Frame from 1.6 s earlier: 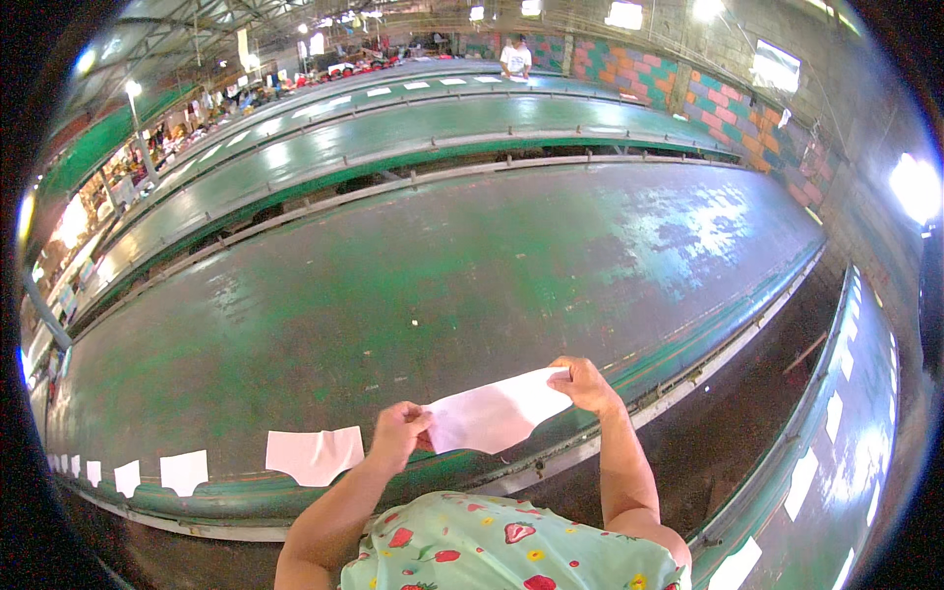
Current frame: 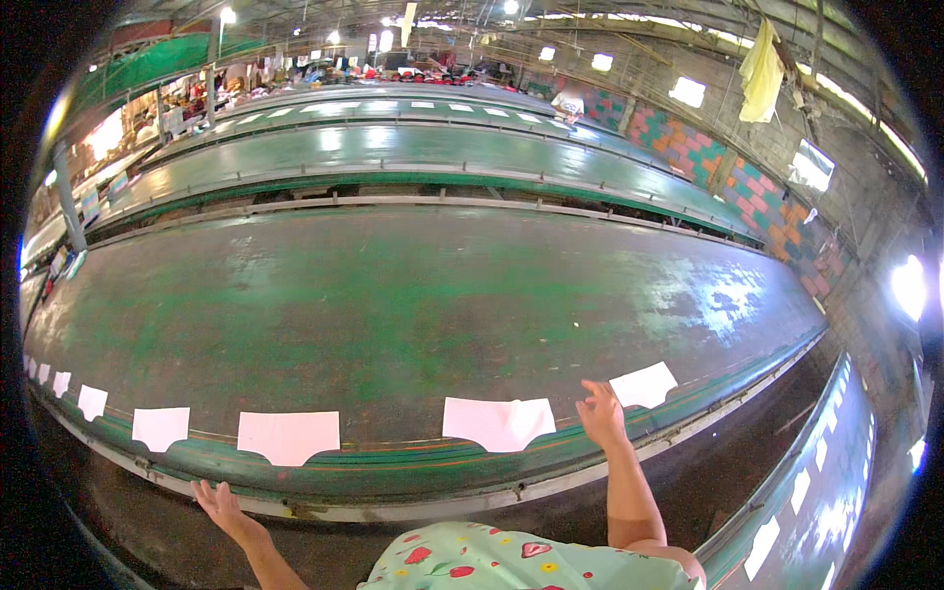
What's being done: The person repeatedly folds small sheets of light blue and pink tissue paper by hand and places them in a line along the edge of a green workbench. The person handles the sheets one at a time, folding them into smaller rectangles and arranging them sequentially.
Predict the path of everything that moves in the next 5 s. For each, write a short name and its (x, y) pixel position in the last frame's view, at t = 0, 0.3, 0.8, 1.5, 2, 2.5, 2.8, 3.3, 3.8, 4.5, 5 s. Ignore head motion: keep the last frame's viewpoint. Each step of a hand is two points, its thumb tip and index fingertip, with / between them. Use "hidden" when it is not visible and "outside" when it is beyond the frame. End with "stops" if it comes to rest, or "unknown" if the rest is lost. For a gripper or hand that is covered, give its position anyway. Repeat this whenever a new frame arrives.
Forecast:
left hand: (222, 482)/(198, 474) (256, 441)/(257, 426) (487, 508)/(508, 481) (279, 486)/(282, 445) (242, 500)/(248, 468) (222, 517)/(231, 487) (188, 496)/(196, 475) (121, 454)/(126, 449) (79, 414)/(102, 413) (70, 409)/(85, 409) (57, 402)/(65, 401)
right hand: (577, 406)/(583, 385) (573, 397)/(587, 369) (580, 418)/(581, 410) (481, 425)/(496, 406) (405, 435)/(416, 410) (439, 466)/(454, 451) (395, 453)/(414, 441) (196, 417)/(203, 404) (225, 422)/(229, 410) (189, 413)/(196, 407) (114, 395)/(125, 387)

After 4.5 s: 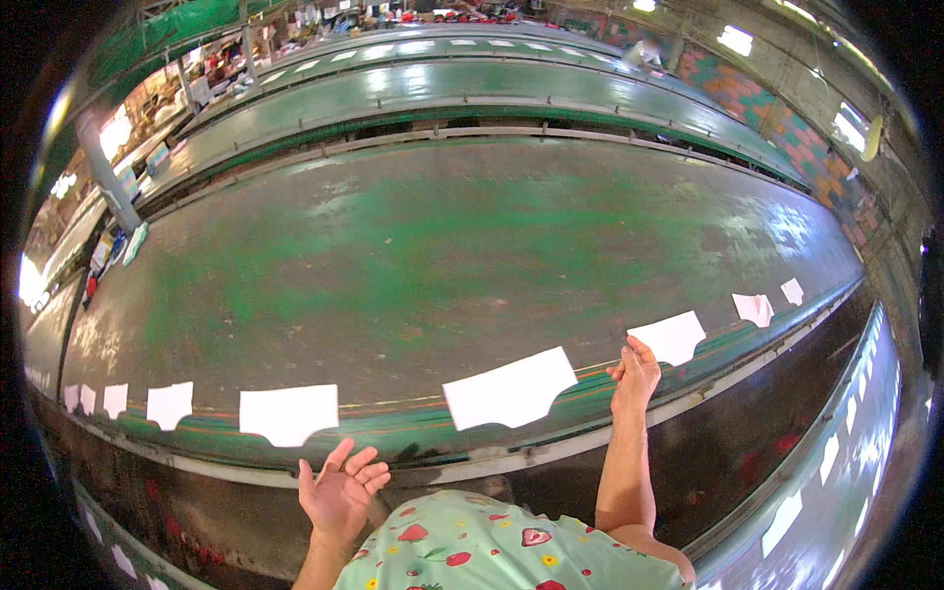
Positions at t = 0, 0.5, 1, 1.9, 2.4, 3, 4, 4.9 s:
left hand: (298, 458)/(349, 440) (201, 451)/(225, 441) (235, 489)/(236, 467) (185, 461)/(193, 442) (152, 473)/(161, 455) (114, 447)/(119, 430) (87, 416)/(83, 405) (76, 405)/(76, 402)
right hand: (625, 348)/(628, 338) (454, 381)/(475, 360) (436, 379)/(450, 361) (304, 375)/(318, 361) (221, 346)/(228, 335) (204, 355)/(212, 342) (131, 383)/(134, 377) (78, 398)/(86, 389)

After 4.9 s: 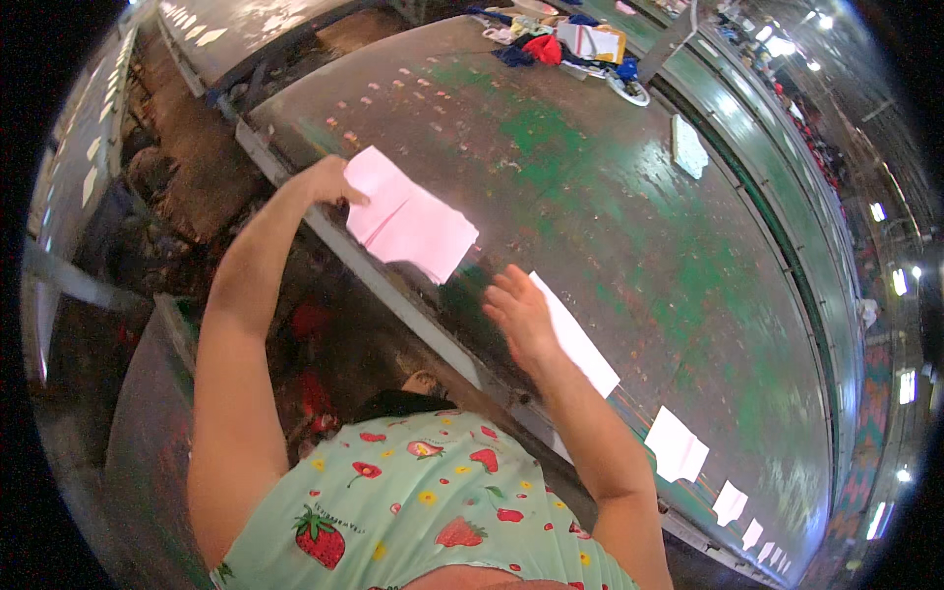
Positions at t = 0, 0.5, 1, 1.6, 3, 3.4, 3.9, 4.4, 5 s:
stack of pink sheets: (409, 218) (423, 207) (648, 372) (711, 479) (767, 531) (764, 538) (765, 567) (770, 559) (780, 572)
left hand: (361, 206)/(353, 190) (385, 216)/(394, 168) (589, 332)/(609, 300) (680, 481)/(689, 441) (757, 540)/(761, 512) (757, 549)/(765, 524) (758, 574)/(758, 555) (764, 565)/(767, 548) (773, 579)/(778, 566)
right hand: (492, 288)/(510, 269) (435, 255)/(446, 237) (664, 419)/(671, 388) (720, 502)/(729, 484) (765, 546)/(758, 522) (753, 551)/(747, 535) (764, 573)/(764, 555) (765, 564)/(765, 551) (774, 576)/(783, 562)

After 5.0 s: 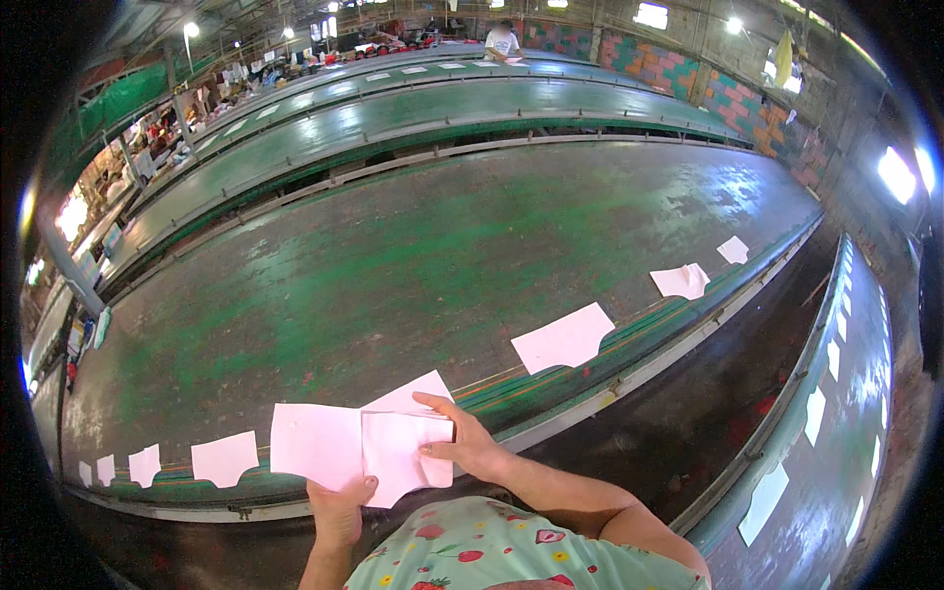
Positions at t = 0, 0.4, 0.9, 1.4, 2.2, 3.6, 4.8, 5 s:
stack of pink sheets: (361, 448) (409, 424) (545, 365) (625, 327) (718, 266) (760, 233) stops
left hand: (368, 480)/(339, 443) (416, 447)/(387, 419) (556, 387)/(526, 368) (599, 339)/(579, 331) (702, 270)/(686, 265) (759, 207)/(752, 209) (757, 231)/(749, 225) (765, 239)/(762, 230)
right hand: (421, 453)/(415, 398) (471, 431)/(469, 399) (593, 372)/(586, 336) (660, 324)/(649, 300) (737, 260)/(731, 248) (759, 245)/(747, 241) (772, 223)/(766, 220) (771, 231)/(770, 222)

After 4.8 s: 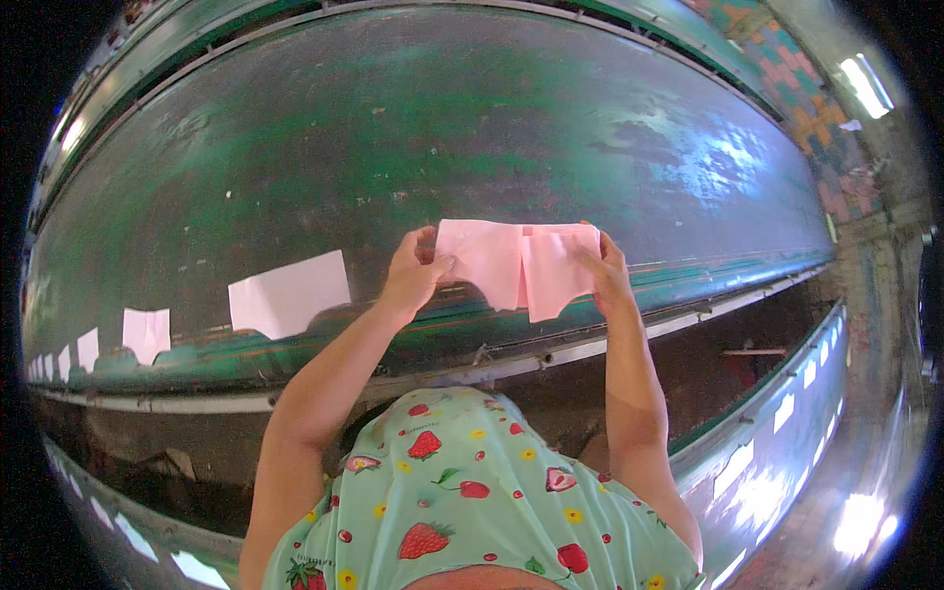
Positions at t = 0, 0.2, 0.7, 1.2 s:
left hand: (444, 257)/(434, 231) (489, 285)/(497, 257) (507, 263)/(505, 250) (451, 248)/(450, 245)
right hand: (573, 248)/(580, 227) (582, 261)/(591, 236) (529, 274)/(533, 243) (598, 248)/(593, 244)

